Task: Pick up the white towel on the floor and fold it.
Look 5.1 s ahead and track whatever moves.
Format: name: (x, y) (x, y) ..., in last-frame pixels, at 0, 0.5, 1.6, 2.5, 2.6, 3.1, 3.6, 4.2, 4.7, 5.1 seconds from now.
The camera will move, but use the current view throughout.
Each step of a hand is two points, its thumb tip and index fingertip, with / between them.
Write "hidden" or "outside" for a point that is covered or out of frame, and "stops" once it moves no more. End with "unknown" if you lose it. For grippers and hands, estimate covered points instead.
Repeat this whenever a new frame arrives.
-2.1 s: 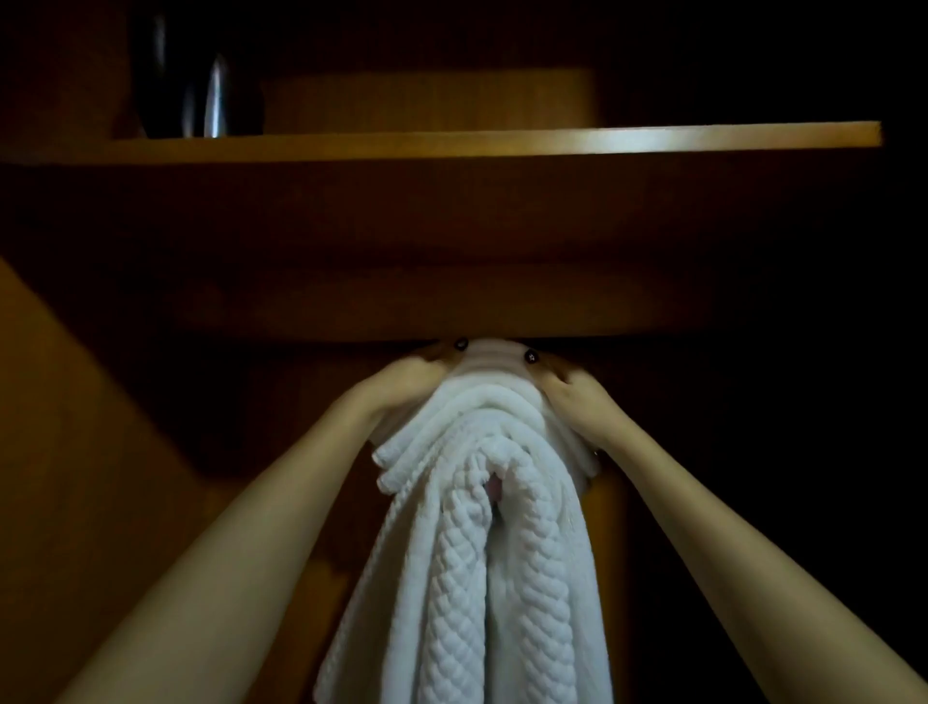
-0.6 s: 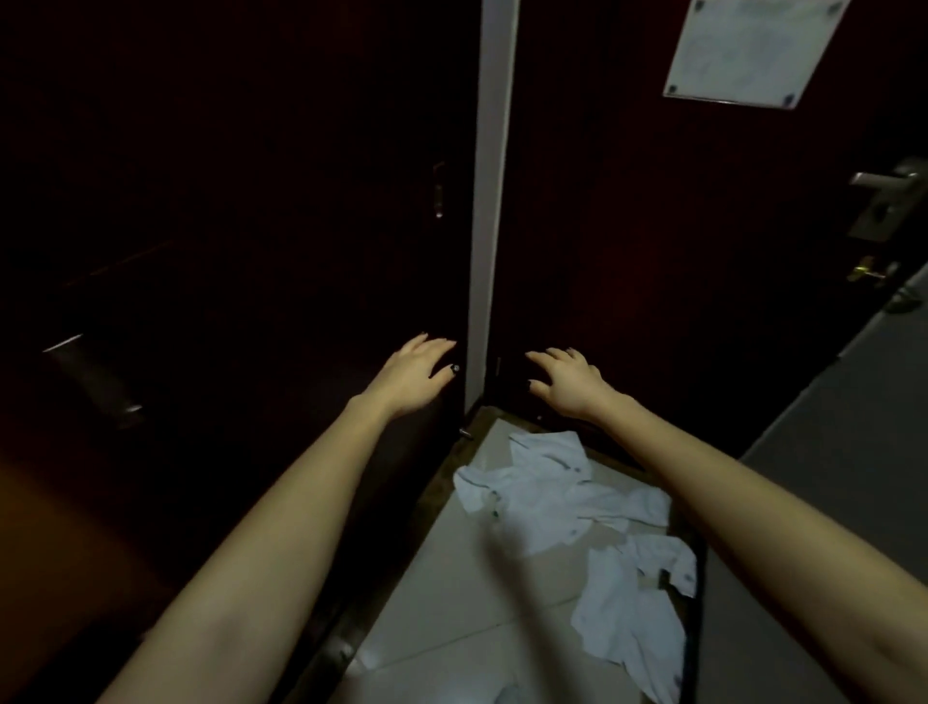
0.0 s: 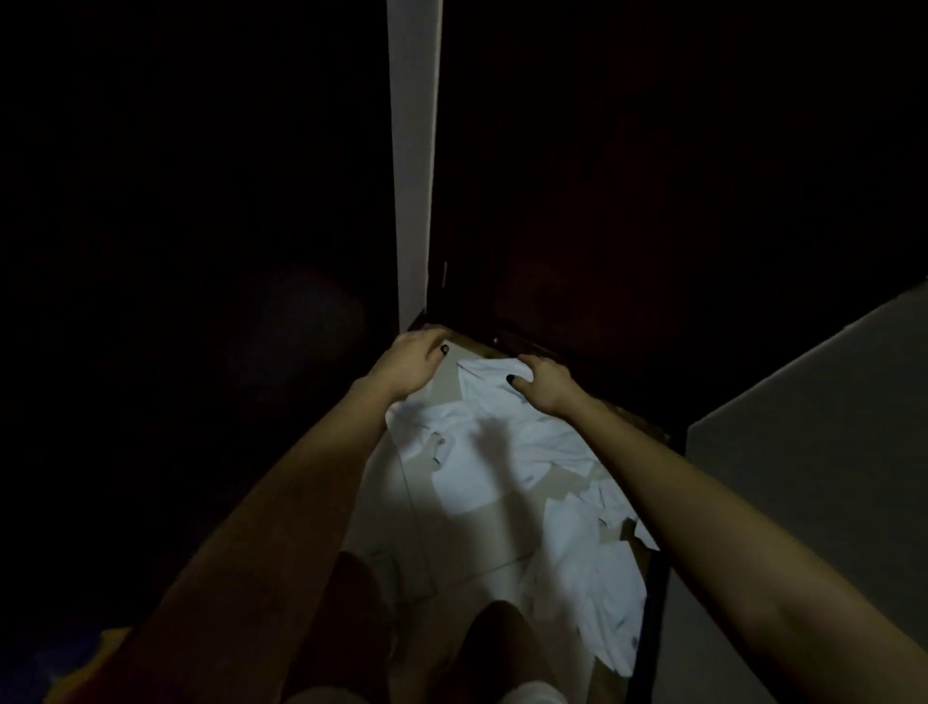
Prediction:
small white towel: (477, 467) (455, 466) (453, 392) hidden hidden hidden hidden hidden hidden hidden
left hand: (444, 346)/(447, 335) (422, 428)/(425, 430) (461, 359)/(465, 366) outside unknown
right hand: (509, 375)/(522, 355) (455, 443)/(463, 427) (471, 370)/(468, 369) outside outside unknown

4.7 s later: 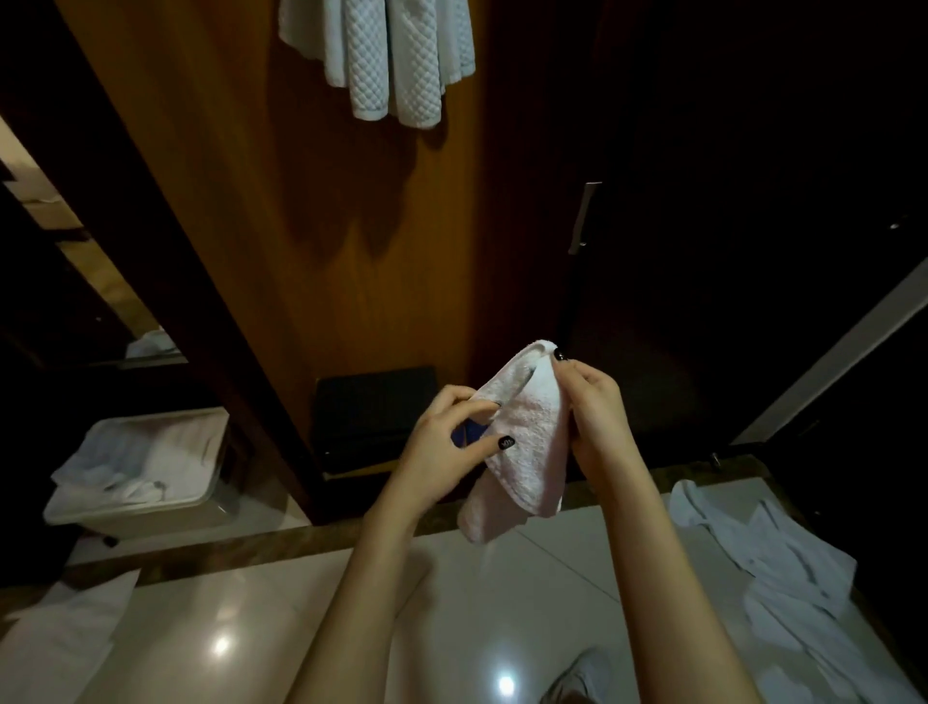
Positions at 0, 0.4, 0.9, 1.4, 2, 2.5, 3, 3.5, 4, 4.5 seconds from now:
small white towel: (522, 440) (523, 441) (469, 460) (480, 475) (480, 467) (480, 481) (508, 453) (516, 490) (547, 490) (519, 473)
left hand: (505, 437)/(501, 409) (507, 433)/(506, 436) (480, 394)/(478, 398) (446, 409)/(443, 401) (444, 395)/(437, 384) (441, 385)/(441, 381) (447, 370)/(446, 372) (467, 358)/(479, 349) (523, 375)/(516, 364) (532, 365)/(537, 358)
right hand: (544, 357)/(534, 382) (571, 364)/(562, 379) (508, 420)/(519, 417) (529, 384)/(544, 409) (527, 398)/(559, 413) (537, 421)/(533, 420) (555, 391)/(564, 410) (605, 402)/(582, 403) (528, 392)/(525, 385) (525, 388)/(527, 388)

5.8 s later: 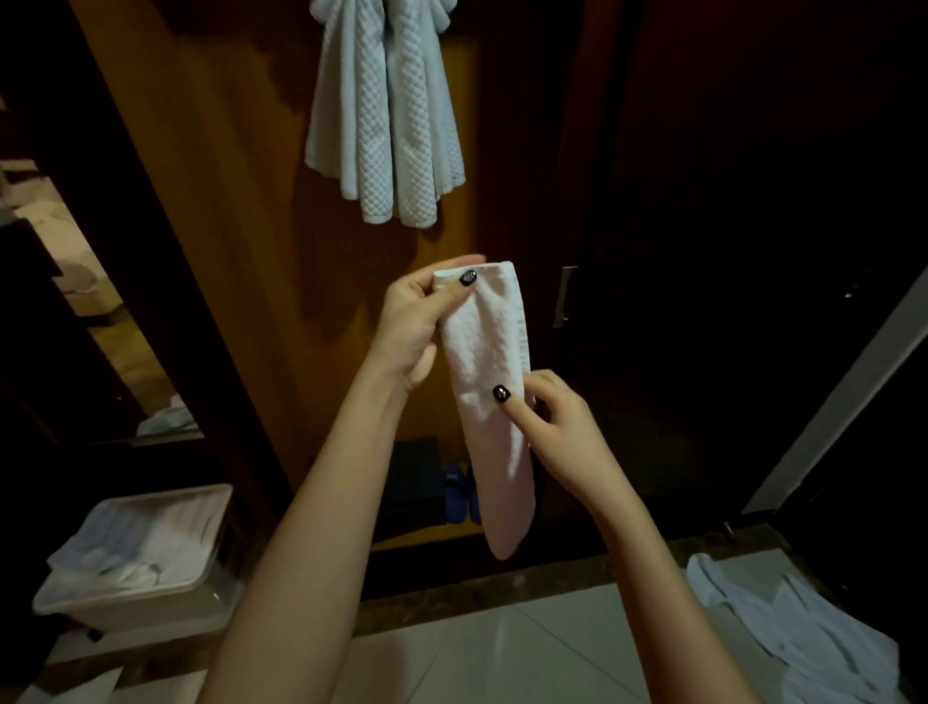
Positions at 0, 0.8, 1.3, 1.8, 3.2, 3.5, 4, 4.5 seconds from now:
small white towel: (493, 399) (470, 321) (464, 293) (493, 355) (477, 373) (460, 367) (447, 356) (462, 346)
left hand: (474, 279)/(483, 263) (461, 127)/(481, 113) (433, 97)/(444, 88) (441, 193)/(471, 168) (376, 260)/(379, 269) (370, 262)/(369, 261) (373, 262)/(366, 262) (357, 269)/(360, 270)
right hand: (495, 391)/(495, 408) (511, 341)/(482, 364) (517, 382)/(507, 422) (573, 372)/(584, 403) (552, 403)/(550, 385) (560, 409)/(531, 400) (495, 463)/(512, 444) (556, 388)/(562, 399)

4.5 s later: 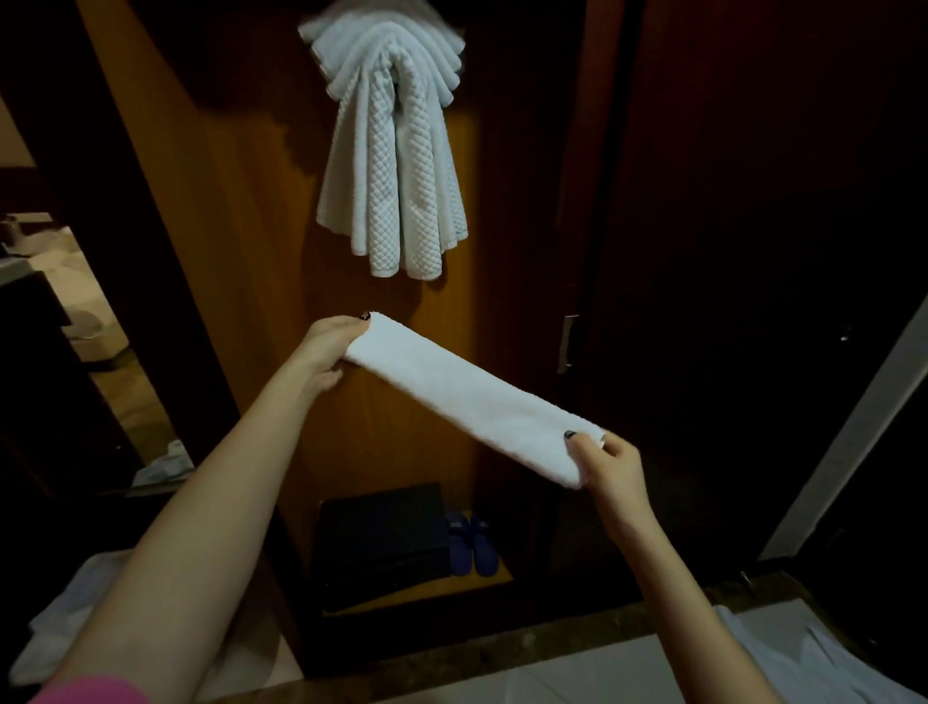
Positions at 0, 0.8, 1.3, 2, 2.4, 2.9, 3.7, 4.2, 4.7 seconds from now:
small white towel: (473, 399) (412, 174) (387, 39) outside outside outside outside outside outside
left hand: (369, 325)/(373, 326) (287, 162)/(301, 144) (285, 39)/(282, 21) outside outside (319, 34)/(323, 34) outside outside (386, 0)/(369, 26)
right hand: (567, 441)/(574, 453) (532, 190)/(546, 158) (490, 53)/(475, 30) outside outside (457, 50)/(452, 39) outside/(459, 24) outside outside/(409, 8)

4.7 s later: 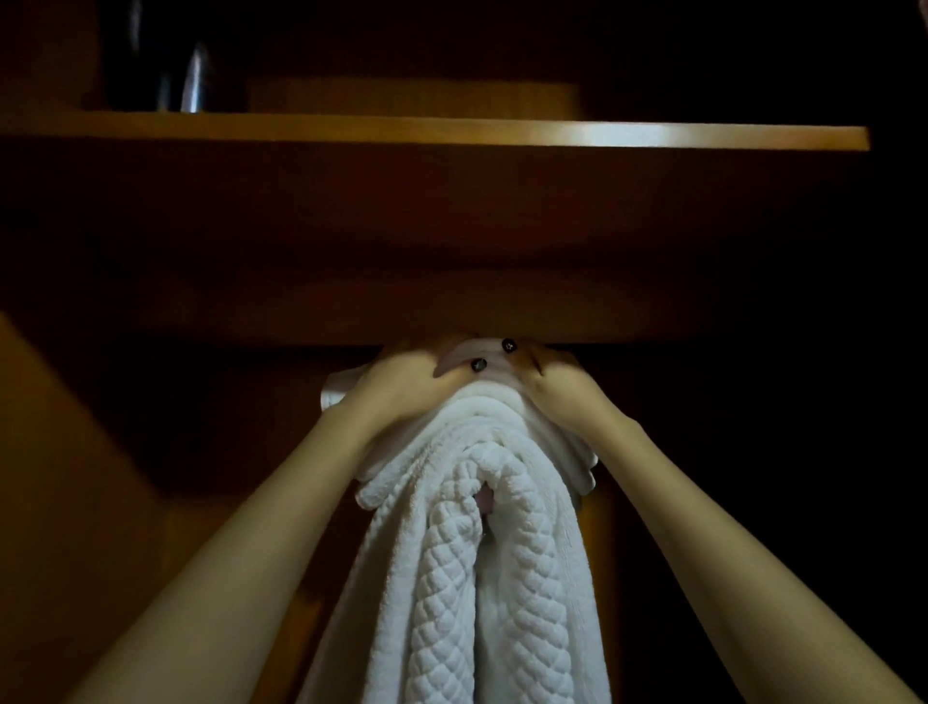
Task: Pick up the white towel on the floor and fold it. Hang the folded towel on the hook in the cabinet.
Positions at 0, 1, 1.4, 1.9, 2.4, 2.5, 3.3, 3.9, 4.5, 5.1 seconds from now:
small white towel: (481, 350) (487, 350) (551, 374) (529, 483) hidden hidden hidden hidden hidden hidden
left hand: (473, 363)/(443, 392) (420, 356)/(411, 361) (497, 393)/(497, 337) unknown
right hand: (507, 345)/(510, 369) (549, 385)/(554, 412) (602, 446)/(623, 389) unknown

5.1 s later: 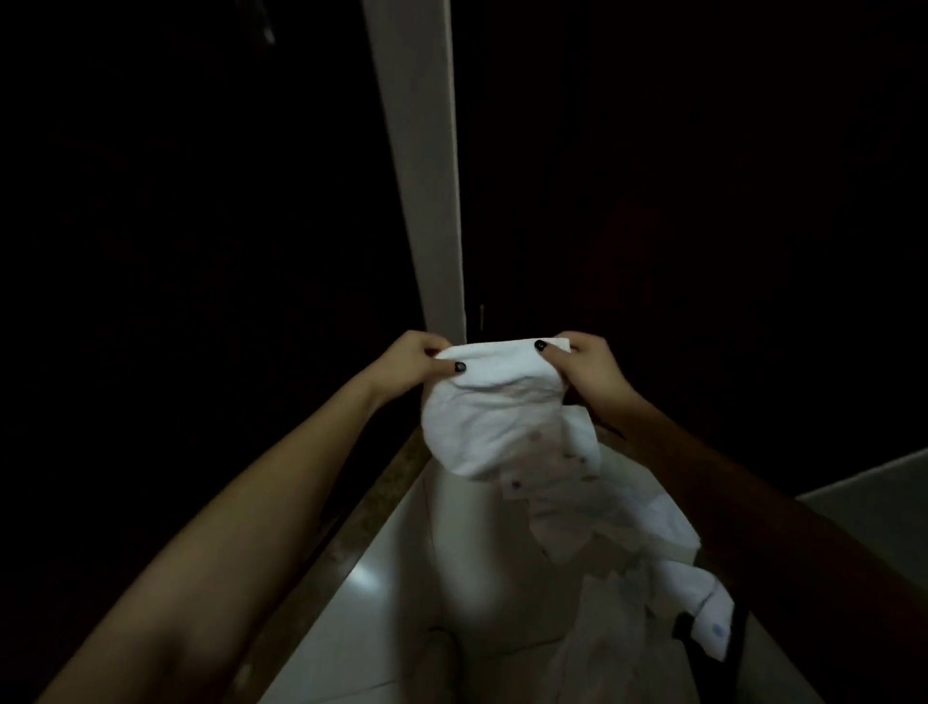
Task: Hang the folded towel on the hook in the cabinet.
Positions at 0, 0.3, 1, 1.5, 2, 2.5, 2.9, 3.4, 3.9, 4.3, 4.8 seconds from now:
small white towel with flower logo: (493, 406) (416, 366) hidden hidden hidden hidden hidden hidden hidden hidden hidden
left hand: (458, 371)/(456, 370) (321, 303)/(303, 301) unknown
right hand: (542, 344)/(541, 359) (512, 260)/(516, 298) unknown

